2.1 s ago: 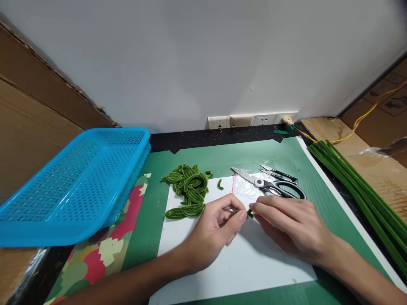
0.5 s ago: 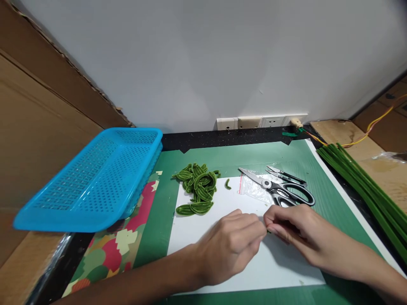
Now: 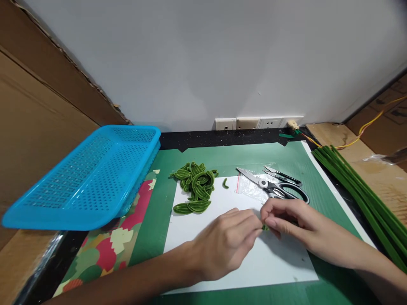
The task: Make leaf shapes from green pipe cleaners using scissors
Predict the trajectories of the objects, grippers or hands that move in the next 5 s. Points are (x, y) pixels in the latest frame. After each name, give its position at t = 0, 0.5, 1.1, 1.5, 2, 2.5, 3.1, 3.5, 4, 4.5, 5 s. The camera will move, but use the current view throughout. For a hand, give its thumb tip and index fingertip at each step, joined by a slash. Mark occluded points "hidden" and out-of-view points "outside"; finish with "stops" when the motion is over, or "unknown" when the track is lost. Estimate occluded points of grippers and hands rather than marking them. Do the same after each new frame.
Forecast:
green pipe cleaner leaf: (265, 227) (254, 217) (248, 219) (248, 218) (248, 216) (257, 225) (253, 221) (254, 221) (251, 213) (248, 206) (248, 208)
left hand: (255, 231)/(258, 241) (260, 220)/(254, 227) (256, 222)/(253, 231) (247, 226)/(249, 240) (253, 216)/(250, 226) (261, 225)/(251, 234) (258, 222)/(250, 230) (259, 222)/(250, 230) (259, 216)/(254, 223) (253, 208)/(251, 213) (254, 209)/(254, 212)
right hand: (266, 217)/(267, 227) (268, 219)/(258, 216) (263, 220)/(261, 227) (255, 216)/(261, 232) (261, 218)/(256, 224) (272, 233)/(257, 228) (264, 222)/(258, 225) (265, 221)/(259, 226) (272, 213)/(266, 213) (281, 199)/(275, 181) (281, 197)/(273, 181)

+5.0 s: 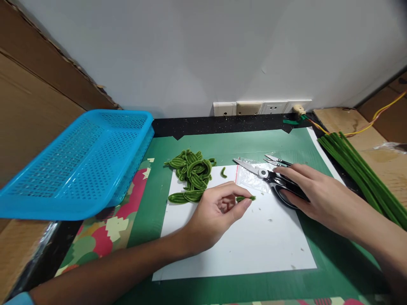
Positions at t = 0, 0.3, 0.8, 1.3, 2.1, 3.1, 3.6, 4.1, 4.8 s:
large black and white scissors: (270, 177) (264, 175) (266, 177) (266, 180) (257, 197) (253, 221) (252, 216) stops
green pipe cleaner leaf: (245, 198) (241, 189) (233, 183) (234, 184) hidden hidden hidden hidden hidden
left hand: (252, 200)/(252, 202) (243, 189)/(243, 194) (236, 184)/(235, 192) (240, 185)/(239, 187) (258, 206)/(243, 220) unknown
right hand: (281, 187)/(273, 170) (275, 191)/(272, 165) (283, 184)/(272, 168) (283, 186)/(272, 168) (266, 208)/(259, 180) (264, 222)/(257, 197) (264, 221)/(256, 193) (262, 221)/(256, 192) (264, 218)/(253, 194)

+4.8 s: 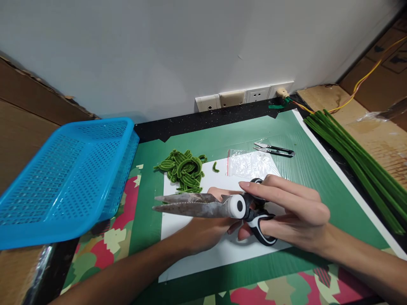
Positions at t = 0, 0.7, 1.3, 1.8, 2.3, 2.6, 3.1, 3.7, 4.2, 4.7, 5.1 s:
large black and white scissors: (242, 207) (242, 209) (250, 194) (255, 180) (285, 177) (294, 174) (304, 153) (273, 168) (250, 156) (251, 162) (247, 164)
green pipe cleaner leaf: hidden hidden hidden hidden (264, 197) (260, 195) (265, 195) (264, 191) (239, 177) (244, 185) (247, 187)
left hand: (249, 217)/(235, 225) (254, 223)/(257, 214) (260, 221)/(250, 232) (251, 242)/(251, 235) (269, 200)/(263, 212) (269, 194)/(257, 207) (273, 198)/(262, 202) (272, 197)/(259, 200) (245, 177)/(241, 181) (248, 185)/(246, 184) (248, 184)/(248, 187)
right hand: (256, 207)/(239, 186) (251, 211)/(241, 188) (241, 218)/(245, 190) (247, 214)/(248, 194) (261, 217)/(265, 168) (261, 212)/(267, 165) (309, 198)/(273, 155) (262, 201)/(258, 168) (262, 171)/(256, 152) (263, 172)/(254, 159) (259, 184)/(252, 180)

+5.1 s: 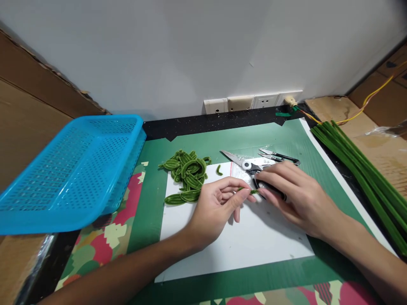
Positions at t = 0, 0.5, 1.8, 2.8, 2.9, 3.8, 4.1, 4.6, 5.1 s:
green pipe cleaner leaf: (251, 192) (258, 200) (259, 204) (253, 198) (254, 199) (254, 208) (256, 205) (258, 214) (251, 212)
left hand: (252, 189)/(252, 193) (259, 199)/(257, 210) (254, 206)/(252, 217) (255, 191)/(248, 208) (255, 188)/(248, 212) (262, 216)/(247, 221) (265, 207)/(253, 219) (265, 213)/(251, 226) (251, 216)/(249, 229)
right hand: (263, 190)/(256, 185) (264, 201)/(258, 203) (269, 206)/(267, 213) (263, 201)/(258, 208) (266, 203)/(259, 208) (272, 211)/(256, 212) (268, 208)/(255, 206) (269, 217)/(260, 222) (259, 211)/(261, 227)

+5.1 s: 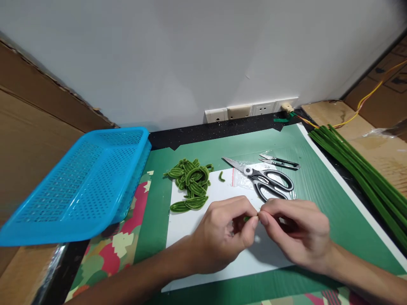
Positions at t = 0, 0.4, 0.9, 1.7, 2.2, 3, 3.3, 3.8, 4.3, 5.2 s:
green pipe cleaner leaf: (254, 217) (256, 210) (257, 202) (253, 202) (254, 204) (253, 205) (251, 208) (247, 198) (252, 209) (250, 206)
left hand: (255, 221)/(253, 233) (252, 217)/(246, 230) (258, 207)/(254, 222) (252, 205)/(247, 223) (255, 210)/(246, 223) (252, 212)/(242, 225) (252, 213)/(242, 228) (249, 202)/(239, 224) (248, 216)/(237, 230) (247, 215)/(244, 228)
right hand: (262, 215)/(264, 231) (248, 214)/(261, 227) (265, 200)/(269, 212) (261, 202)/(265, 212) (261, 203)/(258, 208) (259, 208)/(261, 219) (257, 211)/(258, 221) (255, 206)/(251, 203) (258, 210)/(254, 213) (265, 218)/(254, 219)

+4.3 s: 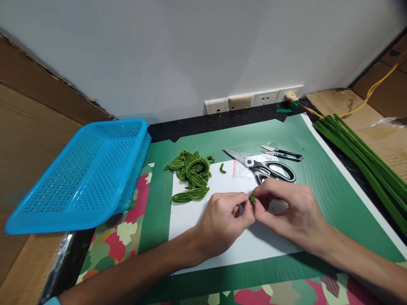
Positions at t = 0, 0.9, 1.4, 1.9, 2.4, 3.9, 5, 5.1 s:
left hand: (248, 206)/(237, 219) (247, 205)/(244, 218) (252, 198)/(255, 195) (250, 195)/(252, 199) (252, 198)/(251, 203) (257, 198)/(242, 210) (250, 191)/(246, 198) (251, 194)/(246, 198)
right hand: (258, 201)/(254, 203) (266, 208)/(254, 208) (262, 195)/(260, 198) (256, 196)/(254, 196) (260, 200)/(258, 204) (258, 203)/(258, 216) (259, 192)/(245, 192) (258, 192)/(247, 194)

